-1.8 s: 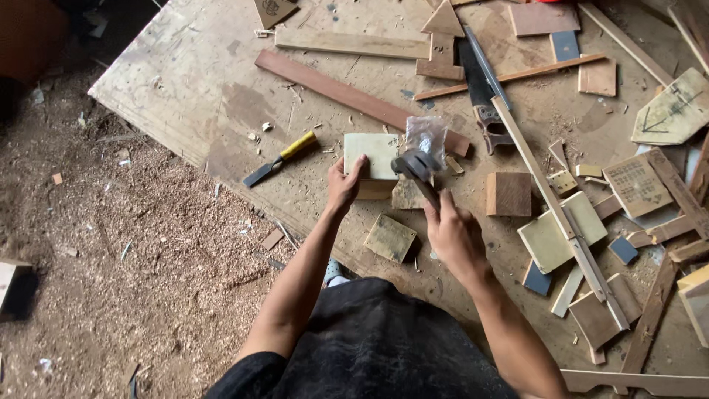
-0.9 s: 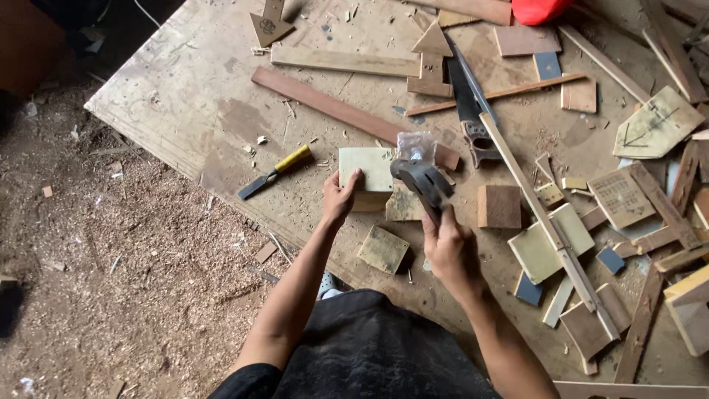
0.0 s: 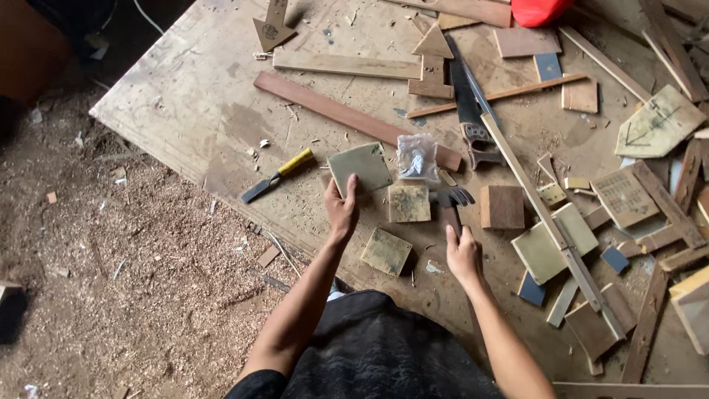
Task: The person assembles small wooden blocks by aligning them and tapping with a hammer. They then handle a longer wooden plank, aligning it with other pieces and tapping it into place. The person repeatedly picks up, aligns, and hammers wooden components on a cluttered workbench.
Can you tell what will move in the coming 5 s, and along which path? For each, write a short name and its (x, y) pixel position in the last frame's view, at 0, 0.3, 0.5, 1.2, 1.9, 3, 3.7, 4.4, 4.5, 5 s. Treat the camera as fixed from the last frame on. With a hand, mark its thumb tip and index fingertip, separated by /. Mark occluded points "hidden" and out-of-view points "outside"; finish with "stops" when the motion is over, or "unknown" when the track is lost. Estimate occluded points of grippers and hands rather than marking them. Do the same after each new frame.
claw hammer: (451, 222) (468, 271) (470, 273) (469, 257) stops
U-shaped wooden assembly: (360, 171) (351, 187) (360, 200) (364, 201) (346, 189) (371, 205) (393, 208) (373, 182) (368, 179) (343, 198)
small square plywood piece: (387, 252) (387, 252) (387, 252) (387, 252) (387, 252) (426, 241) (447, 235) (429, 228) (425, 229) (432, 233)
left hand: (354, 177)/(354, 176) (385, 211)/(376, 202) (397, 237)/(391, 214) (325, 193)/(323, 191) (312, 188)/(310, 169) (344, 217)/(324, 190) (386, 194)/(372, 203) (365, 154)/(365, 174) (360, 149)/(359, 169) (300, 156)/(307, 174)
right hand: (449, 227)/(455, 236) (466, 256)/(460, 267) (470, 258)/(465, 273) (397, 215)/(413, 211) (376, 267)/(396, 223) (432, 255)/(438, 248) (455, 249)/(449, 250) (430, 241)/(437, 235) (427, 246)/(434, 238) (431, 249)/(439, 248)

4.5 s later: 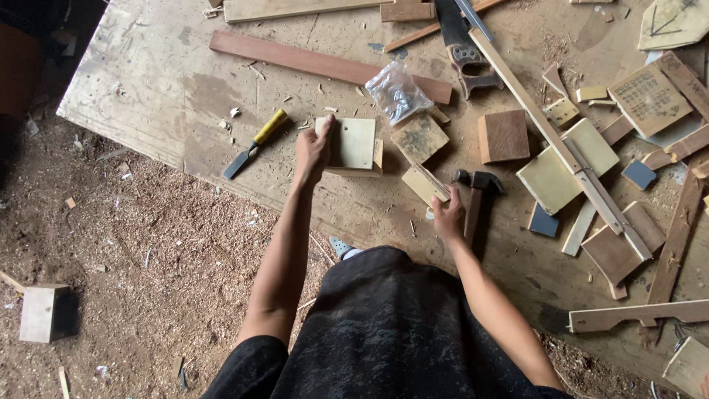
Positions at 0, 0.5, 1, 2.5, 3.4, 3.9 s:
U-shaped wooden assembly: (350, 147) (333, 171) (348, 160) (367, 163) (376, 167) (374, 194)
small square plywood piece: (425, 185) (436, 187) (431, 192) (374, 190) (426, 201) (418, 206)
left hand: (329, 119)/(336, 140) (271, 142)/(285, 159) (347, 199)/(346, 201) (364, 222)/(358, 213) (400, 208)/(396, 200) (446, 221)/(446, 210)
right hand: (434, 199)/(441, 189) (439, 201)/(450, 197) (450, 216)/(456, 198) (391, 182)/(392, 179) (440, 210)/(452, 201) (463, 221)/(465, 218)

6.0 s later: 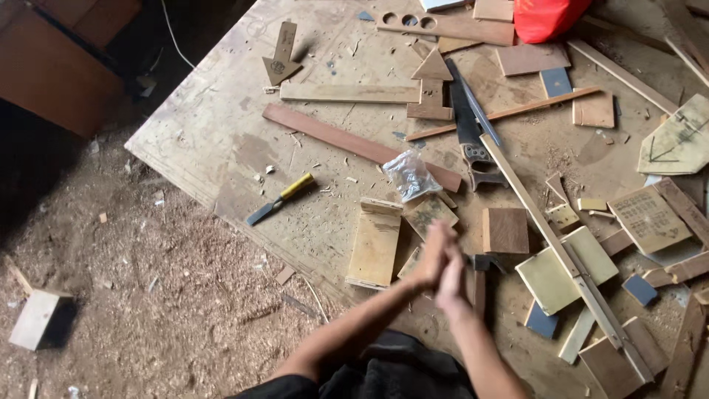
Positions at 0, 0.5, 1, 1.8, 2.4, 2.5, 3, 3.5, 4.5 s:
plank with three round holes: (445, 27) (445, 27) (445, 27) (445, 27) (445, 27) (445, 27) (448, 33) (444, 39) (515, 161)
left hand: (446, 242)/(435, 222) (441, 248)/(443, 232) (447, 249)/(443, 232) (422, 185)/(428, 182) (401, 68)/(403, 63) (405, 60)/(406, 52) (423, 46)/(430, 26) (424, 47)/(424, 43) (358, 280)/(355, 273)
right hand: (468, 251)/(447, 224) (451, 243)/(429, 233) (462, 248)/(436, 232) (434, 187)/(425, 179) (422, 96)/(425, 91) (424, 79)/(431, 72) (431, 63)/(439, 54) (442, 59)/(444, 62) (524, 158)/(547, 169)

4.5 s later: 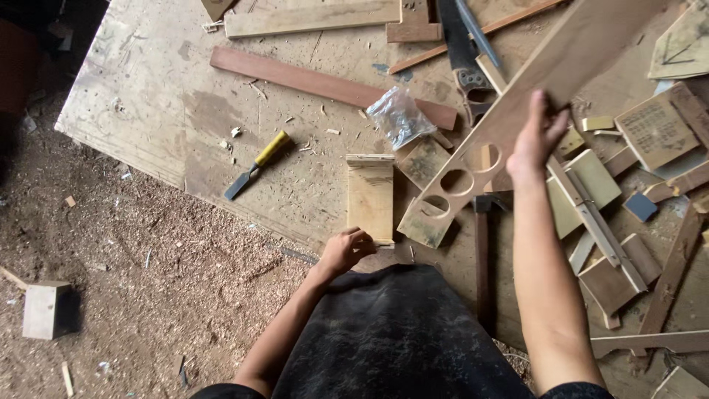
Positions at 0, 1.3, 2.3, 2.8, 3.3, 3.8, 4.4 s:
U-shaped wooden assembly: (370, 202) (361, 155) (396, 144) (383, 144) (383, 160) (384, 160) (409, 166)
plank with three round holes: (530, 102) (468, 221) (468, 221) (473, 162) (449, 162) (494, 164) (481, 171)
left hand: (374, 249)/(369, 241) (379, 208)/(374, 197) (373, 152)/(394, 156) (368, 162)/(380, 164) (374, 169)/(377, 168) (384, 180)/(378, 166) (408, 191)/(398, 164)
right hand: (538, 96)/(561, 101) (381, 213)/(382, 200) (415, 202)/(415, 193) (440, 215)/(481, 199) (439, 202)/(443, 182) (441, 212)/(462, 197) (472, 234)/(479, 230)

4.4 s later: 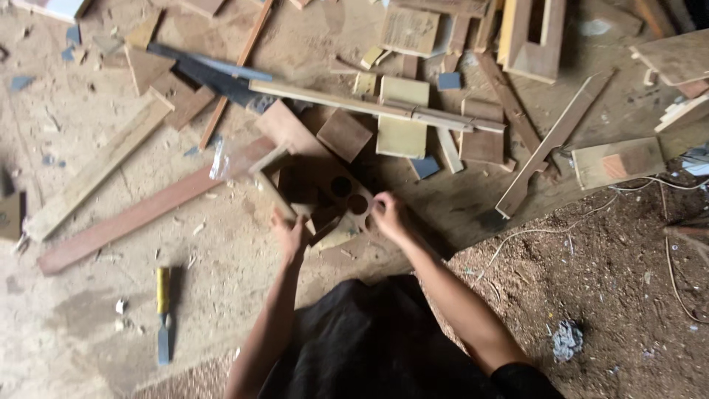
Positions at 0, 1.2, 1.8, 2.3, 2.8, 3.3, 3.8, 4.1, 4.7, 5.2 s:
U-shaped wooden assembly: (288, 197) (306, 213) (328, 222) (328, 222) (328, 222) (328, 222) (304, 204) (302, 198) (313, 187) (315, 188)
long stick with two plywood panels: (403, 115) (393, 105) (378, 67) (347, 90) (280, 184) (270, 182) (219, 210) (245, 205) (267, 207) (261, 230)
left hand: (302, 216)/(277, 204) (311, 224)/(284, 212) (369, 205)/(317, 182) (257, 226)/(255, 220) (241, 268)/(215, 274) (282, 223)/(265, 202) (215, 234)/(211, 229) (251, 235)/(246, 227) (275, 246)/(268, 221) (274, 273)/(260, 255)
right hand: (374, 203)/(376, 196) (371, 100)/(373, 92) outside (384, 31)/(358, 13) (292, 152)/(291, 142) (322, 154)/(320, 157) (333, 250)/(320, 234) (320, 240)/(311, 233) (324, 236)/(319, 226) (350, 220)/(343, 224)

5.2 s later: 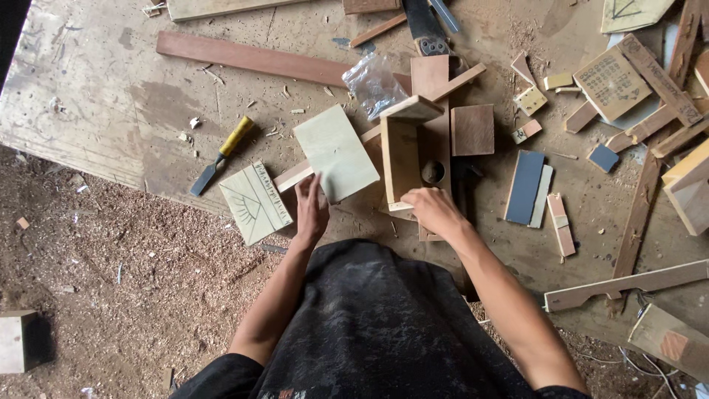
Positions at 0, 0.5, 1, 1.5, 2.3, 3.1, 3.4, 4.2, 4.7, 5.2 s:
U-shaped wooden assembly: (405, 153) (377, 118) (384, 117) (384, 122) (425, 139) (425, 153) (424, 152) (435, 159) (416, 171) (440, 194)
long stick with two plywood panels: (336, 153) (331, 151) (337, 151) (338, 151) (369, 147) (369, 154) (369, 152) (371, 130) (356, 58) (513, 118)
left hand: (319, 195)/(321, 173) (336, 178)/(325, 177) (337, 184)/(325, 179) (339, 181)/(326, 180) (358, 165)/(346, 166) (351, 162)/(346, 171) (352, 161)/(350, 166) (350, 135)/(349, 142) (338, 71)/(336, 89) (486, 110)/(471, 122)
right hand: (414, 201)/(405, 199) (391, 167)/(385, 165) (393, 166)/(391, 169) (389, 171)/(386, 172) (405, 188)/(403, 189) (437, 181)/(450, 150) (436, 182)/(448, 150) (446, 183)/(455, 170) (429, 192)/(443, 178) (541, 224)/(589, 220)

